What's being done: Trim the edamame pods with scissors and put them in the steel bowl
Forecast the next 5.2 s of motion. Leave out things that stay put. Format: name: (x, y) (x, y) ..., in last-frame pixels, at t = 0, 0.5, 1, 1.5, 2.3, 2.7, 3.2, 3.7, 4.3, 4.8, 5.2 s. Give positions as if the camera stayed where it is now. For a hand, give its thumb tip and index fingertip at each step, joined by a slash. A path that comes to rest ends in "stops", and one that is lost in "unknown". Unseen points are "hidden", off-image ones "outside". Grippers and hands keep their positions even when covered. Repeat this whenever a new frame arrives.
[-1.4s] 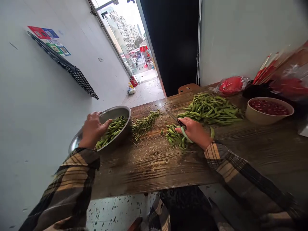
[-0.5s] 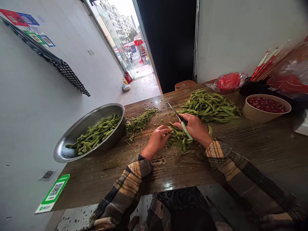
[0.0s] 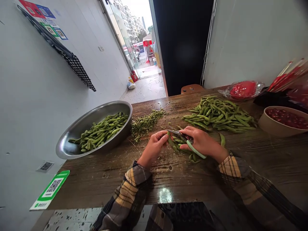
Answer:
scissors with mint green handles: (186, 138) (184, 142) (185, 142) (185, 137) (184, 139) (184, 139) (185, 138) (187, 135) (186, 141) (183, 143) (184, 145)
green edamame pod: (170, 140) (170, 144) (170, 143) (165, 132) (164, 135) (167, 134) (165, 140) hidden hidden hidden hidden
green edamame pod: hidden hidden hidden hidden hidden hidden hidden (174, 145) (162, 135) (163, 139) (163, 140)
left hand: (170, 136)/(174, 136) (172, 138)/(175, 143) (173, 139)/(175, 142) (160, 132)/(161, 130) (165, 135)/(164, 134) (165, 135)/(165, 134) (164, 133)/(165, 135) (174, 151)/(176, 149) (169, 136)/(170, 135) (172, 139)/(171, 139) (173, 140)/(172, 141)
right hand: (181, 148)/(178, 135) (180, 152)/(176, 138) (180, 149)/(177, 139) (180, 145)/(179, 131) (179, 148)/(178, 134) (179, 146)/(178, 134) (179, 144)/(179, 133) (181, 140)/(180, 131) (180, 148)/(178, 135) (180, 153)/(176, 140) (180, 153)/(176, 142)

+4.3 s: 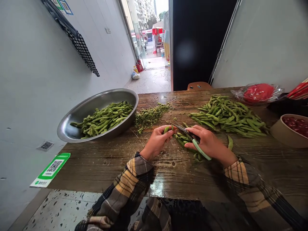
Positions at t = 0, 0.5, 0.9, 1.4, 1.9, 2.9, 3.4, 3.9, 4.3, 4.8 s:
green edamame pod: hidden hidden hidden hidden hidden (179, 140) (168, 132) (169, 134) (164, 128) (171, 128)
left hand: (176, 131)/(177, 130) (180, 135)/(177, 134) (180, 136)/(178, 136) (173, 129)/(171, 129) (175, 131)/(173, 131) (179, 145)/(184, 141) (175, 129)/(175, 132) (180, 135)/(179, 136) (171, 128)/(169, 127) (172, 129)/(169, 128)
right hand: (185, 145)/(184, 131) (185, 149)/(181, 135) (184, 149)/(181, 138) (185, 142)/(185, 131) (183, 147)/(182, 132) (187, 136)/(188, 127) (186, 143)/(185, 129) (185, 146)/(183, 135) (186, 143)/(185, 130) (185, 144)/(184, 130)

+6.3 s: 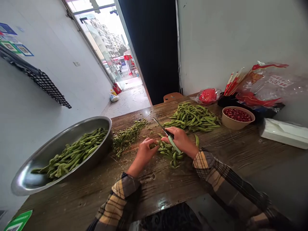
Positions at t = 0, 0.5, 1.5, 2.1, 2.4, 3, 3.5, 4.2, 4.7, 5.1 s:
scissors with mint green handles: (169, 135) (168, 145) (168, 148) (167, 148) (168, 149) (171, 141) (171, 142) (170, 146) (172, 140) (171, 141)
green edamame pod: (154, 145) (147, 145) (145, 149) (141, 147) (144, 153) hidden hidden hidden hidden hidden
left hand: (159, 146)/(158, 147) (151, 145)/(152, 145) (153, 146)/(153, 148) (147, 143)/(147, 145) (148, 143)/(148, 146) (161, 153)/(162, 151) (152, 145)/(152, 147) (155, 147)/(157, 146) (161, 148)/(164, 143) (162, 145)/(165, 143)
right hand: (163, 139)/(163, 133) (163, 152)/(161, 141) (163, 155)/(162, 147) (162, 157)/(160, 145) (162, 156)/(161, 146) (164, 145)/(163, 136) (165, 149)/(164, 137) (164, 152)/(162, 144) (164, 143)/(165, 135) (164, 145)/(164, 137)

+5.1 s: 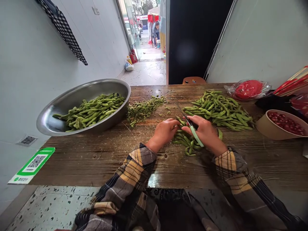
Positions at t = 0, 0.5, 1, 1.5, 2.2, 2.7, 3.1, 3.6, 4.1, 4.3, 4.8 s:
scissors with mint green handles: (191, 126) (192, 125) (192, 127) (191, 128) (187, 131) (188, 132) (188, 132) (188, 129) stops
green edamame pod: (177, 128) (171, 115) (171, 113) (171, 117) (167, 122) (166, 123) (165, 123) (161, 120) (164, 117) (167, 118) (168, 120)
left hand: (178, 127)/(181, 126) (167, 116)/(163, 116) (165, 115)/(161, 115) (166, 117)/(165, 116) (174, 121)/(172, 122) (174, 125)/(174, 126) (174, 126)/(175, 125) (170, 121)/(171, 118) (165, 115)/(164, 114) (168, 117)/(166, 116) (170, 118)/(167, 118)
right hand: (183, 127)/(183, 119) (183, 128)/(183, 118) (182, 130)/(182, 120) (183, 131)/(182, 122) (180, 135)/(179, 125) (181, 139)/(179, 128) (181, 138)/(180, 131) (181, 132)/(180, 123) (180, 134)/(179, 122) stops

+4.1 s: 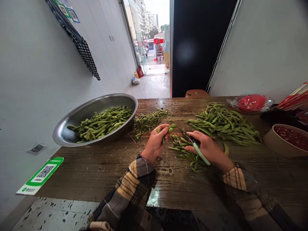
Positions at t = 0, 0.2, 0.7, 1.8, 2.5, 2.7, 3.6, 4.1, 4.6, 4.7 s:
scissors with mint green handles: (193, 142) (192, 143) (191, 142) (197, 135) (199, 136) (196, 136) (190, 143) stops
green edamame pod: hidden hidden hidden hidden (177, 140) (177, 138) (173, 136) (165, 134) (171, 136) (172, 137)
right hand: (185, 148)/(184, 135) (184, 148)/(184, 136) (184, 148)/(184, 135) (190, 135)/(190, 129) (192, 134)/(191, 128) (189, 138)/(188, 131) (183, 147)/(183, 137) (182, 151)/(181, 137) stops

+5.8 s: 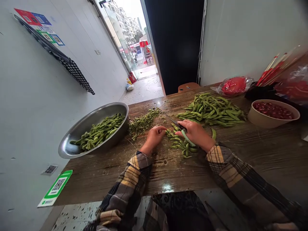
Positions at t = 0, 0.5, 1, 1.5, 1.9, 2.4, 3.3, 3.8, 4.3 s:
scissors with mint green handles: (181, 129) (180, 131) (179, 136) (181, 133) (177, 135) (181, 129) (181, 132) (180, 135) (179, 132)
green edamame pod: (168, 131) (161, 128) (162, 132) (160, 131) (162, 132) (159, 134) hidden hidden hidden
green edamame pod: hidden hidden hidden hidden hidden hidden (165, 128) (162, 134) (155, 127)
left hand: (166, 132)/(167, 131) (164, 129)/(160, 129) (168, 132)/(166, 132) (162, 129)/(161, 129) (165, 130)/(164, 130) (164, 126)/(163, 129) (165, 131)/(164, 134) (169, 135)/(166, 137) (161, 128)/(159, 130)
right hand: (176, 133)/(176, 124) (175, 139)/(174, 128) (174, 143)/(173, 134) (175, 139)/(174, 129) (174, 143)/(172, 132) (176, 133)/(176, 125) (176, 140)/(175, 128) (175, 143)/(174, 133) (174, 138)/(175, 129)

